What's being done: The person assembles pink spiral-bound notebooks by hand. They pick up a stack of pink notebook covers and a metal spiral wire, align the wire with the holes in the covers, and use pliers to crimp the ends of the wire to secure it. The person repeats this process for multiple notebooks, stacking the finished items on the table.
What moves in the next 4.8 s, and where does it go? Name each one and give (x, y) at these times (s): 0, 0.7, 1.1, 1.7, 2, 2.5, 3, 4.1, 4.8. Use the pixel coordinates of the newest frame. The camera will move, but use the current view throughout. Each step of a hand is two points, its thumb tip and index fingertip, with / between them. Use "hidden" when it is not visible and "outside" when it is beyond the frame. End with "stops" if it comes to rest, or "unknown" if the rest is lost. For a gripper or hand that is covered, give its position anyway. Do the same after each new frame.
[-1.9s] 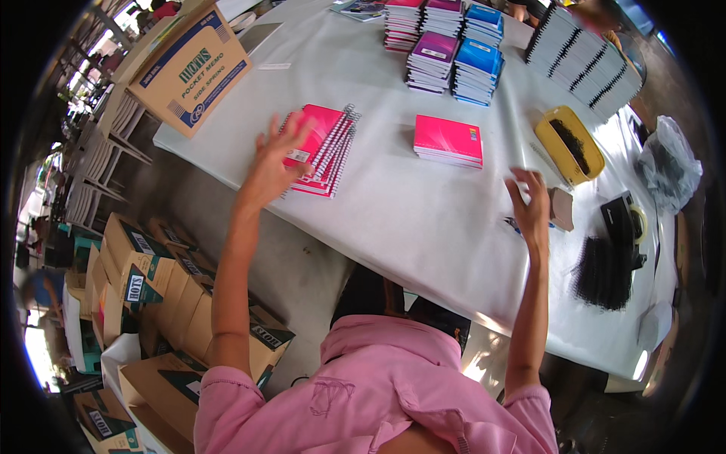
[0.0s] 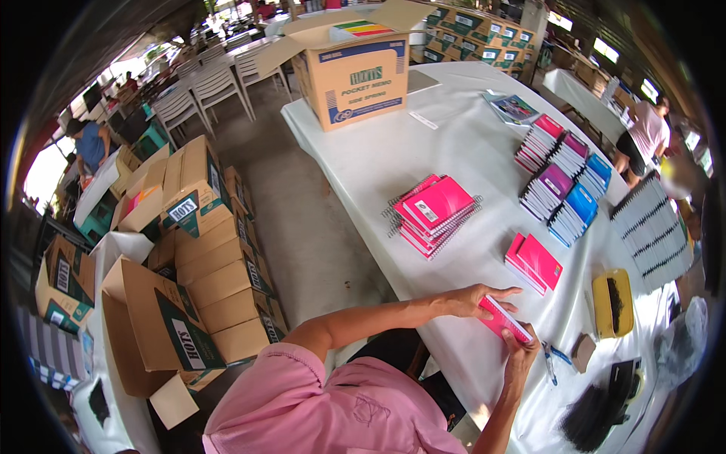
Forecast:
brown block: (583, 352) (583, 352) (583, 352) (583, 352) (583, 352) (583, 352) (583, 352) (531, 318) (531, 307)
metal spiral wire: hidden hidden (564, 407) (535, 338) (531, 338) (541, 350) (528, 345) (524, 338) (525, 324)
left hand: (486, 322)/(521, 293) (499, 327)/(518, 309) (498, 319)/(520, 302) (510, 326)/(526, 311) (512, 326)/(523, 310) (509, 326)/(528, 310) (502, 336)/(526, 322) (502, 324)/(528, 290) (504, 309)/(532, 254)
right hand: (505, 331)/(509, 327) (588, 351)/(593, 351) (594, 381)/(595, 383) (529, 338)/(534, 331) (521, 336)/(524, 329) (524, 337)/(532, 331) (574, 364)/(582, 340) (549, 330)/(532, 316) (542, 311)/(527, 305)

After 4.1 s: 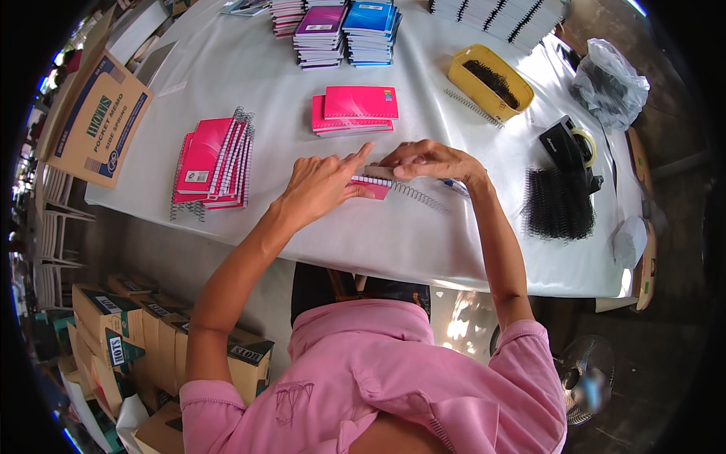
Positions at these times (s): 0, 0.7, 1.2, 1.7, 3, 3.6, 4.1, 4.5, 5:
blue-handled pliers: (455, 185) (455, 185) (455, 185) (455, 185) (374, 180) (467, 178) stops
brown block: (386, 171) (378, 159) (378, 155) (383, 148) (489, 139) stops
pink notebook: (361, 187) (357, 184) (357, 186) (356, 187) (368, 129) (233, 111) (211, 162) stops
metal spiral wire: (403, 191) (386, 180) (377, 179) (364, 183) (377, 132) (220, 106) (233, 159) stops
left hand: (366, 197)/(364, 143) (354, 183)/(327, 111) (349, 180)/(320, 124) (344, 184)/(332, 139) (349, 159)/(359, 120) (204, 144)/(215, 101) (189, 152)/(190, 131) (249, 135)/(240, 94) (350, 110)/(325, 43)
right hand: (416, 167)/(391, 164) (392, 154)/(378, 156) (393, 139)/(375, 147) (397, 147)/(393, 142) (369, 189)/(376, 170) (376, 169)/(384, 128) (262, 152)/(224, 150) (391, 100)/(404, 101) (377, 88)/(383, 83)

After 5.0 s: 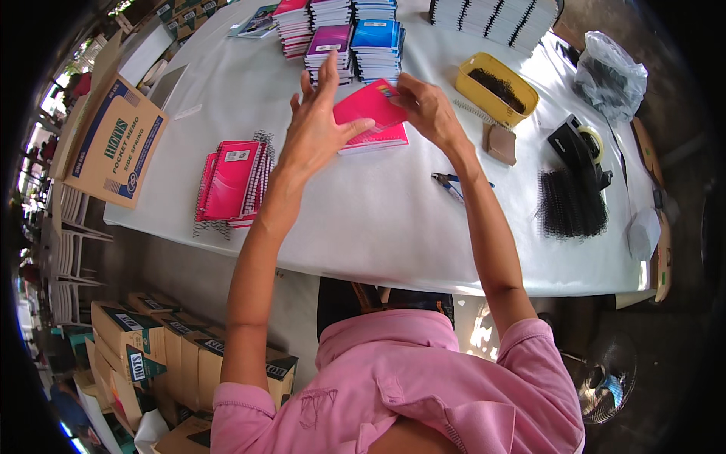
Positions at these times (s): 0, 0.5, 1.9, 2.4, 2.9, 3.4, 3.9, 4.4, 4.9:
brown block: (500, 143) (500, 143) (500, 143) (500, 143) (500, 143) (473, 135) (408, 170) (392, 172) (382, 168)
pink notebook: (370, 109) (370, 172) (357, 201) (356, 202) (354, 207) (363, 207) (358, 199) (359, 193) (362, 188)
metal spiral wire: (478, 113) (478, 113) (413, 184) (415, 190) (411, 203) (425, 205) (420, 208) (406, 196) (393, 188)
left hand: (368, 125)/(339, 62) (339, 181)/(321, 141) (381, 198)/(388, 158) (374, 198)/(388, 158) (397, 211)/(401, 177) (379, 211)/(385, 159) (374, 208)/(364, 160) (365, 197)/(360, 145) (362, 189)/(326, 120)
right hand: (391, 102)/(397, 97) (385, 181)/(386, 169) (410, 192)/(406, 181) (413, 199)/(411, 191) (414, 205)/(416, 195) (476, 156)/(466, 139) (409, 168)/(398, 169) (407, 161)/(386, 161) (392, 163)/(380, 163)

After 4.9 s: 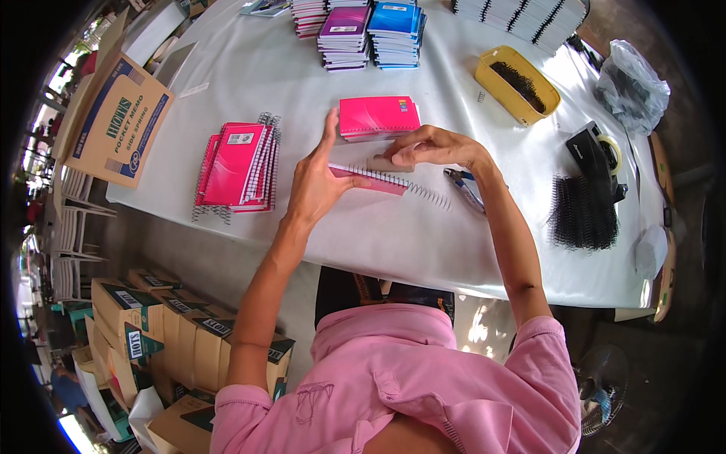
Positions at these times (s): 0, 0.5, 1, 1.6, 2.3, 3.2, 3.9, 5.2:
blue-handled pliers: (464, 184) (464, 184) (464, 184) (444, 199) (413, 182) (474, 196) stops
brown block: (391, 162) (386, 156) (423, 147) (529, 151) stops
pink notebook: (369, 180) (369, 186) (370, 185) (382, 167) (310, 140) (230, 162) stops
pink notebook: (377, 115) (377, 115) (377, 115) (377, 115) (377, 115) (397, 89) (374, 196) (375, 188)
metal spiral wire: (402, 184) (389, 181) (379, 181) (389, 161) (329, 136) (250, 169) stops
left hand: (368, 182)/(334, 108) (358, 179)/(328, 124) (350, 177)/(338, 133) (373, 181)/(370, 145) (320, 167)/(314, 120) (349, 163)/(315, 89) (351, 200)/(357, 161) (351, 197)/(354, 170)
right hand: (402, 158)/(389, 155) (391, 149)/(384, 145) (433, 149)/(426, 143) (441, 212)/(445, 182) (425, 195)/(420, 187) (427, 95)/(429, 91) (418, 200)/(402, 185) (420, 204)/(414, 178)

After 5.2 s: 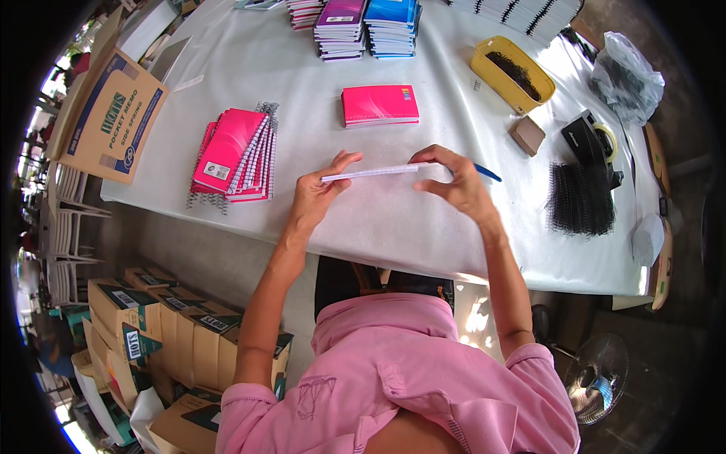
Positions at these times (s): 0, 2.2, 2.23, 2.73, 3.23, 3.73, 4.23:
pink notebook: (374, 173) (382, 185) stops
metal spiral wire: hidden hidden hidden hidden (522, 117) (435, 170) (433, 174)
left hand: (351, 183)/(353, 155) (395, 185)/(410, 157) (393, 183)/(407, 156) (396, 182)/(402, 157) stops
right hand: (420, 188)/(414, 162) (570, 154)/(572, 154) (569, 150)/(569, 149) (534, 131)/(534, 126) (505, 127)/(501, 112) (424, 179)/(417, 167) (422, 181)/(425, 171)

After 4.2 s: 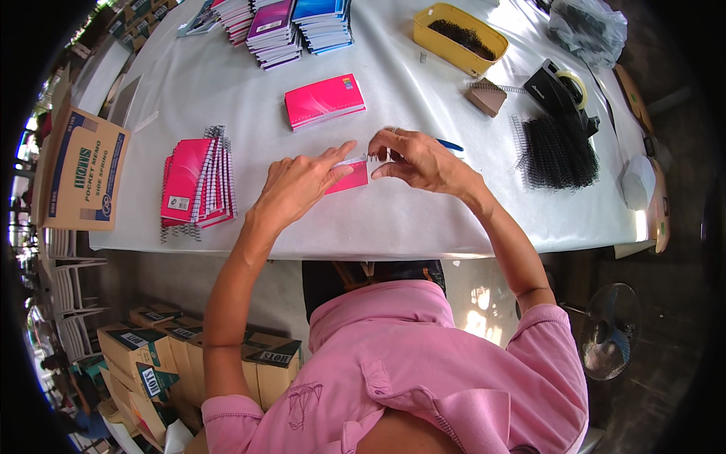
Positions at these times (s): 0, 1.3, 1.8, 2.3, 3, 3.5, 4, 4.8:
brown block: (485, 98) (487, 98) (369, 139) (365, 152) (368, 144) (369, 119) (350, 126) (348, 120)
pink notebook: (339, 177) (343, 194) (335, 186) (328, 188) (329, 172) (333, 158) (332, 155) (347, 156)
metal spiral wire: (386, 158) (410, 199) (395, 158) (402, 168) (391, 171) (381, 144) (357, 142) (354, 145)
metal spiral wire: (499, 87) hidden (358, 133) (372, 74) stops
left hand: (348, 173)/(347, 146) (354, 209)/(364, 179) (342, 185)/(340, 136) (340, 188)/(337, 145) (337, 181)/(334, 141) (335, 165)/(327, 123) (334, 153)/(295, 87) (333, 153)/(299, 106)
right hand: (374, 168)/(377, 157) (482, 116)/(484, 95) (391, 141)/(376, 127) (383, 155)/(370, 152) (392, 139)/(370, 139) (374, 123)/(365, 125) (363, 116)/(361, 119) (352, 113)/(355, 119)

